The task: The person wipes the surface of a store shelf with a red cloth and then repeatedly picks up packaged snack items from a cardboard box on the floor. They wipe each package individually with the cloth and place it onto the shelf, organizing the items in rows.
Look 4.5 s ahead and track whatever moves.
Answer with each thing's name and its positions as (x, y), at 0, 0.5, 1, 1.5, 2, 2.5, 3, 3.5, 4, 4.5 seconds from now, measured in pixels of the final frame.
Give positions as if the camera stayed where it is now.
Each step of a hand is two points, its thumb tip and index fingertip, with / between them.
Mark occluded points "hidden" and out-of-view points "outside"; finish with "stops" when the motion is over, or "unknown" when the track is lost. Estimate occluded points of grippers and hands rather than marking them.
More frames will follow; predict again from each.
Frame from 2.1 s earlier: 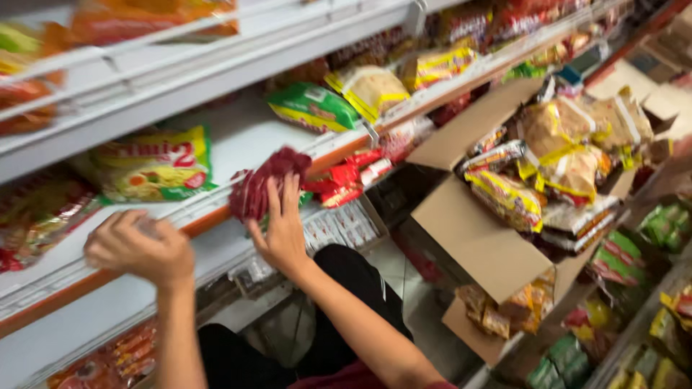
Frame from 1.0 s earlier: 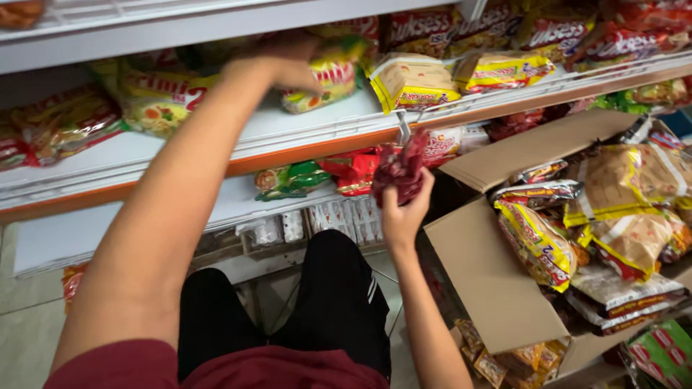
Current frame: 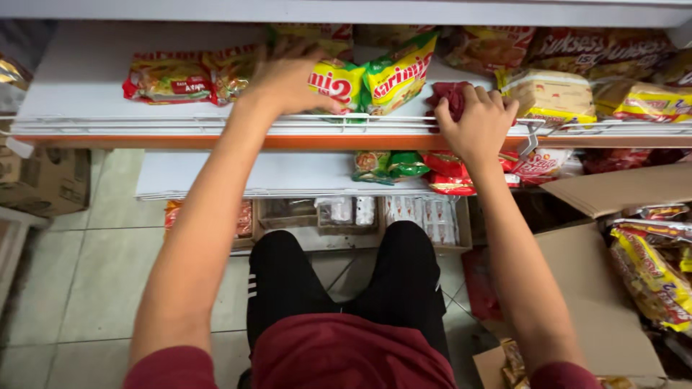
red striped cloth: (451, 99) (449, 103) (449, 101) (444, 102) (391, 102) (394, 81) (380, 80) (398, 60) (437, 114) (452, 103)
green-yellow Sarimi noodle packet: (398, 76) (398, 76) (407, 72) (323, 79) (271, 86) (278, 89) stops
green-yellow Sarimi noodle packet: (327, 84) (326, 63) (313, 50) stops
left hand: (338, 117)/(331, 56) (333, 74)/(321, 22) (396, 99)/(398, 39) (304, 102)/(313, 54) (343, 101)/(341, 59) (348, 98)/(354, 78) (339, 100)/(344, 77) (324, 102)/(328, 83) (308, 107)/(317, 89) (304, 113)/(315, 96)
right hand: (446, 101)/(465, 95) (450, 105)/(463, 101) (447, 102)/(462, 97) (442, 105)/(458, 101) (384, 102)/(395, 100) (386, 96)/(390, 84) (384, 105)/(380, 82) (418, 61)/(414, 38) (440, 140)/(455, 101) (459, 144)/(457, 115)

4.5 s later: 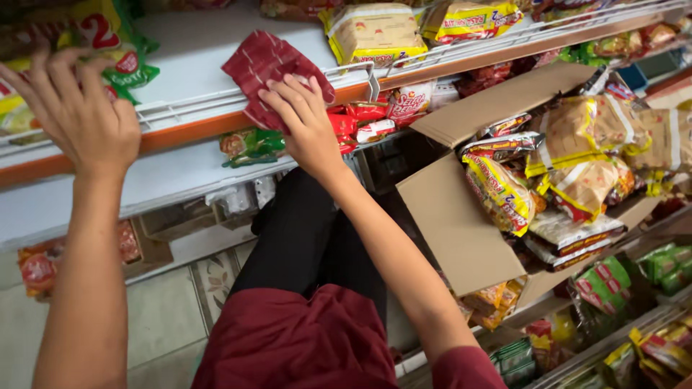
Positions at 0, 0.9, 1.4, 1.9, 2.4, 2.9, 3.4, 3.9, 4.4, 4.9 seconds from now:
red striped cloth: (270, 73) (235, 78) stops
yellow Sukses noodle packet: (471, 21) (471, 21) (466, 21) (481, 29) (525, 13) (514, 27) stops
yellow Sukses noodle packet: (374, 35) (374, 35) (374, 35) (374, 35) (374, 35) (386, 52) (412, 40) (448, 14) (458, 12) (478, 8)
left hand: (101, 114)/(106, 91) (395, 90)/(411, 57) (446, 53)/(470, 18) (467, 34)/(489, 6) (509, 29)/outside (368, 84)/(379, 26) (405, 61)/(395, 16) (434, 7)/(432, 3) (433, 30)/(413, 19) (454, 27)/outside
right hand: (287, 118)/(265, 90) (419, 99)/(429, 86) (445, 85)/(461, 54) (434, 92)/(464, 54) (439, 84)/(458, 62) (435, 90)/(453, 59) (432, 94)/(450, 61) (433, 92)/(452, 60) (434, 96)/(455, 63) (432, 95)/(458, 63)

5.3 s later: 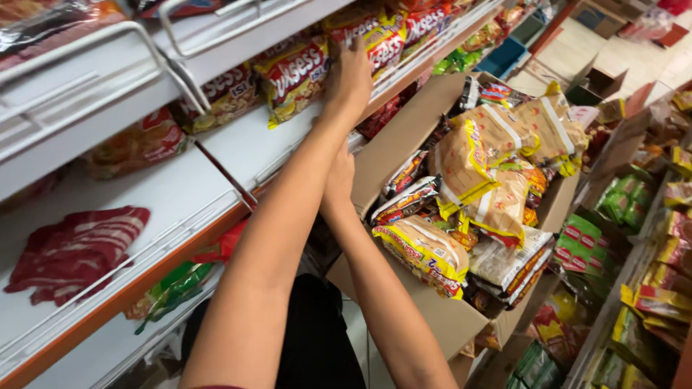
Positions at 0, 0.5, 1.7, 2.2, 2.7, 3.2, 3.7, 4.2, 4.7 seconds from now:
red striped cloth: (78, 254) (78, 254) (78, 254) (78, 254) (109, 235) (93, 257) (64, 238) (179, 187) (268, 147)
yellow Sukses noodle packet: (381, 45) (344, 63) hidden hidden hidden hidden hidden hidden hidden
yellow Sukses noodle packet: (218, 97) (218, 97) (215, 115) (170, 152) stops
left hand: (369, 66)/(357, 43) (318, 72)/(329, 55) (211, 134)/(178, 101) (186, 199)/(152, 155) (95, 224)/(100, 211) outside (6, 291)/(23, 309) (60, 256)/(52, 246) (251, 189)/(214, 151)
right hand: (307, 153)/(316, 131) (307, 170)/(319, 137) (228, 186)/(225, 174) (213, 231)/(211, 229) (53, 300)/(14, 243) (76, 287)/(60, 267) (61, 254)/(61, 237) unknown

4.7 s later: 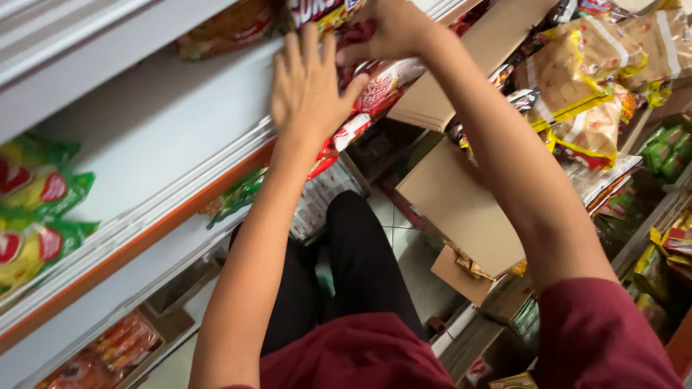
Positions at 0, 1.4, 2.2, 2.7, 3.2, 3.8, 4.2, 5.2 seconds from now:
red striped cloth: (355, 43) outside outside outside outside (406, 13) (404, 41) (214, 143)
left hand: (359, 77)/(322, 33) (381, 59)/(365, 11) (376, 56)/(357, 25) (368, 65)/(348, 36) (373, 61)/(352, 35) (367, 53)/(350, 9) (239, 145)/(229, 135) (193, 181)/(178, 176)
right hand: (353, 56)/(356, 28) outside outside outside outside (420, 13)/(416, 13) (411, 36)/(419, 26) (181, 148)/(209, 133)

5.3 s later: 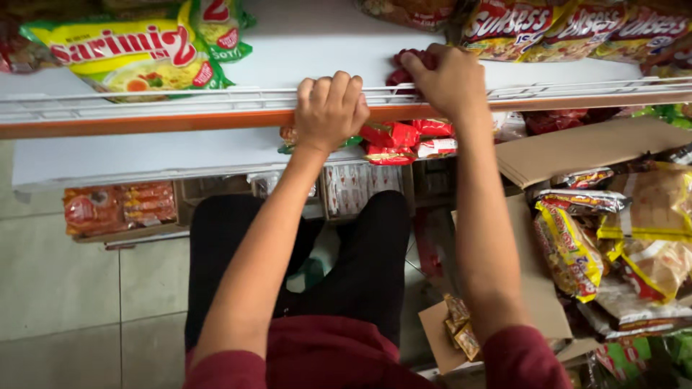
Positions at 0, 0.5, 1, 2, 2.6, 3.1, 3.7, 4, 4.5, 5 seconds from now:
red striped cloth: (409, 69) (389, 39) (338, 37) (347, 41) (232, 132) (338, 82) (379, 84) (357, 129) (443, 261) (496, 376)
red Sarimi noodle packet: (15, 50) (15, 50) (15, 50) (15, 50) outside outside hidden hidden hidden hidden
left hand: (360, 92)/(352, 82) (177, 113)/(152, 85) (150, 110)/(117, 74) (136, 83)/(122, 70) (118, 4)/outside (154, 130)/(141, 108) (299, 123)/(301, 93) (300, 114)/(300, 90) (413, 243)/(438, 216) (498, 268)/(558, 278)
right hand: (397, 55)/(413, 63) (368, 36)/(383, 19) (326, 30)/(329, 2) (361, 25)/(377, 11) (247, 128)/(248, 99) (324, 94)/(329, 67) (354, 106)/(385, 82) (346, 151)/(363, 129) (440, 277)/(468, 270) (493, 379)/(512, 379)

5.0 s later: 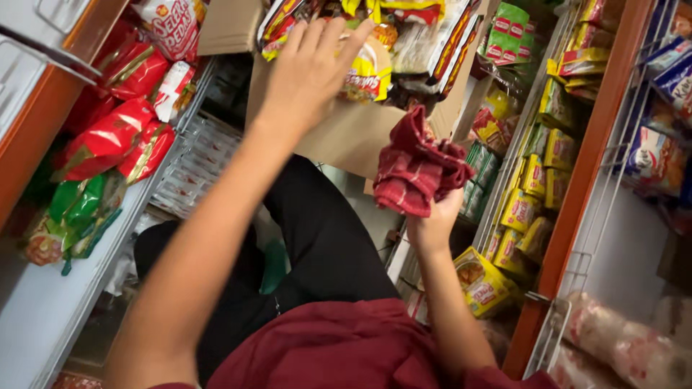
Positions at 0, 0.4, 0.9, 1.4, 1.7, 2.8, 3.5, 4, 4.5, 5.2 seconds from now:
red striped cloth: (419, 168) (411, 162) (341, 158) (196, 201) (172, 234) (241, 179) (213, 217) (202, 209) (284, 201) (245, 174)
yellow Sukses noodle packet: (362, 71) (365, 36) (265, 162) (185, 234) (157, 193) (227, 238) (159, 192) (192, 225) (226, 226) (222, 245)
left hand: (326, 76)/(365, 20) (336, 75)/outside (263, 176)/(253, 132) (163, 228)/(192, 204) (188, 228)/(189, 201) (227, 225)/(208, 194) (174, 199)/(142, 177) (185, 215)/(174, 188) (178, 225)/(191, 207) (225, 257)/(194, 210)
right hand: (414, 176)/(437, 151) (416, 171)/(422, 151) (348, 165)/(364, 133) (218, 224)/(202, 188) (187, 277)/(175, 238) (237, 191)/(238, 168) (221, 226)/(212, 202) (222, 217)/(206, 200) (266, 177)/(241, 189) (257, 185)/(248, 166)

